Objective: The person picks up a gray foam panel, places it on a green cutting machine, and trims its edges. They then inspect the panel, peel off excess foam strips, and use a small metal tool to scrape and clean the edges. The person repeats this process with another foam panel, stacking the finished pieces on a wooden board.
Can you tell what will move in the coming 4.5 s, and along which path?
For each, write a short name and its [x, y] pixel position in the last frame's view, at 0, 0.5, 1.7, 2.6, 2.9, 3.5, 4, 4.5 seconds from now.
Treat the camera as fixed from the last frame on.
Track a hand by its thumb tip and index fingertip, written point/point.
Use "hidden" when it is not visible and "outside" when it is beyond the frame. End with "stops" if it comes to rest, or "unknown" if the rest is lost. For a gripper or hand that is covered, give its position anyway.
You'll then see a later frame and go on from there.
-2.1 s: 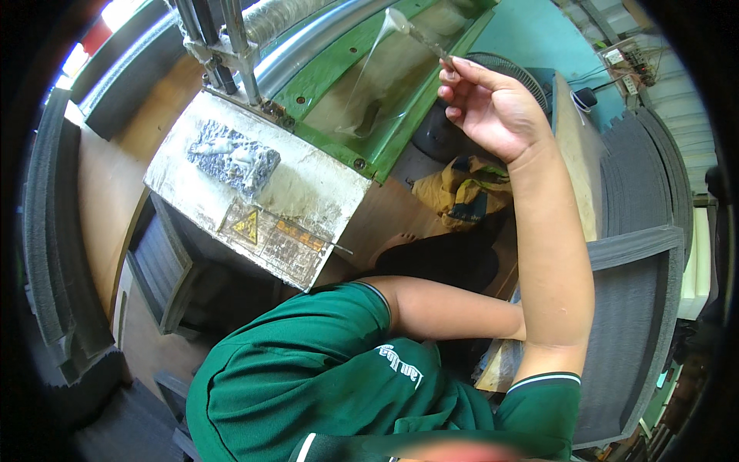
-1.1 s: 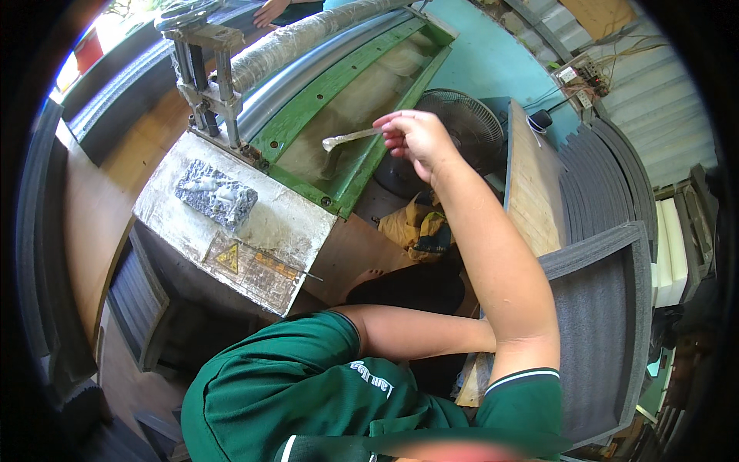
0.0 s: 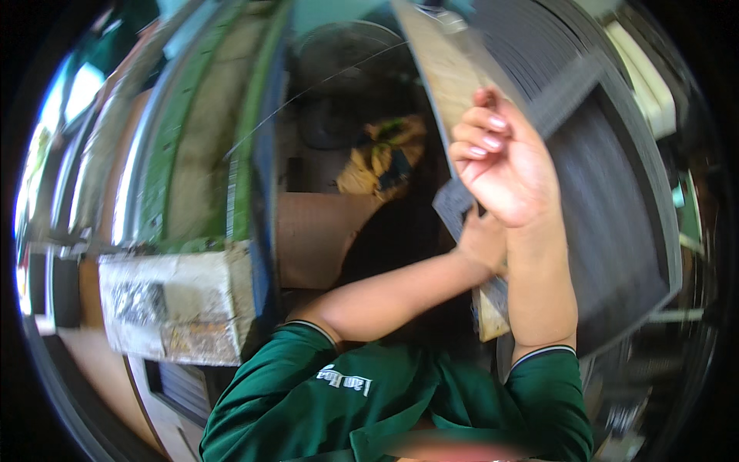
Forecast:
small metal glue spatula: [464, 55] [589, 258] [524, 257] [511, 246] [521, 265] [540, 259] [513, 238] [526, 260]
gray foam panel with raised rim: [595, 208] [552, 232] [525, 233] [522, 238] [522, 240] [515, 241] [516, 237] [522, 242]
left hand: [520, 260]/[529, 208] [496, 276]/[533, 222] [489, 266]/[531, 215] [485, 269]/[529, 218] [486, 272]/[530, 220] [474, 267]/[514, 211] [480, 268]/[517, 210] [482, 272]/[520, 212]
right hand: [500, 93]/[482, 97] [600, 282]/[592, 275] [541, 275]/[544, 265] [530, 256]/[533, 254] [538, 275]/[540, 272] [562, 268]/[561, 263] [529, 244]/[529, 237] [561, 268]/[557, 261]

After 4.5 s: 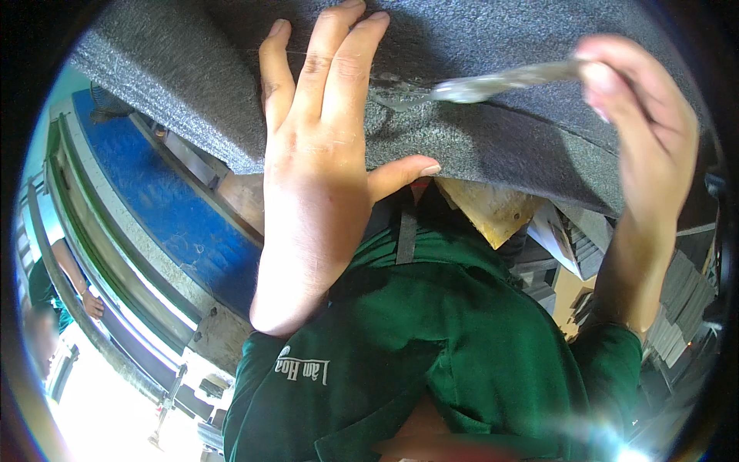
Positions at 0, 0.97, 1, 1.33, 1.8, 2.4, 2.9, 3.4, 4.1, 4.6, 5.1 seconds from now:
small metal glue spatula: [510, 80] [611, 147] [609, 147] [644, 168] [622, 161] [616, 154] [608, 131] [410, 77] [512, 96] [481, 78] [439, 81]
gray foam panel with raised rim: [462, 64] [530, 95] [530, 96] [532, 95] [543, 96] [531, 82] [495, 61] [467, 38] [485, 62] [480, 62] [465, 73]
left hand: [421, 163]/[388, 15] [417, 159]/[369, 16] [416, 159]/[369, 16] [422, 163]/[367, 12] [436, 170]/[383, 11] [420, 166]/[368, 13] [400, 163]/[387, 19] [406, 156]/[378, 22] [415, 154]/[380, 15] [419, 157]/[374, 17] [413, 161]/[367, 22]
right hand: [602, 79]/[585, 61] [639, 158]/[640, 151] [636, 158]/[636, 151] [667, 173]/[668, 167] [645, 169]/[645, 165] [639, 164]/[640, 158] [642, 151]/[641, 138] [462, 73]/[433, 58] [574, 103]/[547, 83] [556, 76]/[533, 57] [502, 66]/[508, 72]

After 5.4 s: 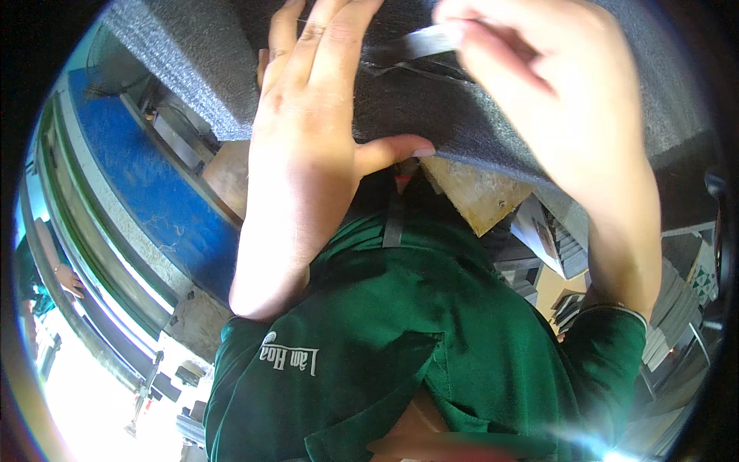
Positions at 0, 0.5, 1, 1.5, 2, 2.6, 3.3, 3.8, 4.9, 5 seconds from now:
small metal glue spatula: [413, 45] [477, 76] [516, 78] [560, 108] [565, 78] hidden hidden [175, 367] hidden hidden
gray foam panel with raised rim: [450, 64] [463, 49] [463, 47] [474, 54] [488, 44] hidden outside hidden outside outside
left hand: [399, 141]/[362, 5] [404, 140]/outside [404, 139]/outside [424, 153]/outside [404, 135]/outside [418, 127]/[389, 1] [450, 50]/outside [455, 27]/outside [436, 57]/outside [426, 63]/outside
right hand: [464, 41]/[484, 57] [528, 78]/[528, 76] [584, 89]/[567, 68] [608, 121]/[595, 91] [630, 90]/[617, 69] [462, 47]/[451, 35] unknown

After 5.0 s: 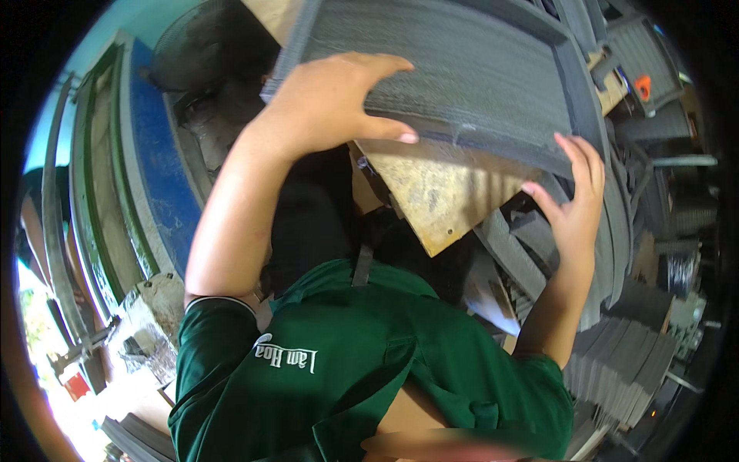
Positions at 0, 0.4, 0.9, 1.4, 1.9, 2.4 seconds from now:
gray foam panel with raised rim: [456, 75] [445, 93] [440, 101] [482, 114] [484, 98] [465, 75]
left hand: [404, 122]/[402, 61] [389, 113]/[379, 77] [394, 116]/[384, 81] [475, 127]/[477, 93] [482, 125]/[482, 96] [402, 95]/[396, 13]
right hand: [527, 180]/[556, 133] [500, 136]/[509, 109] [492, 135]/[506, 112] [533, 154]/[543, 128] [524, 153]/[537, 126] [569, 139]/[580, 129]

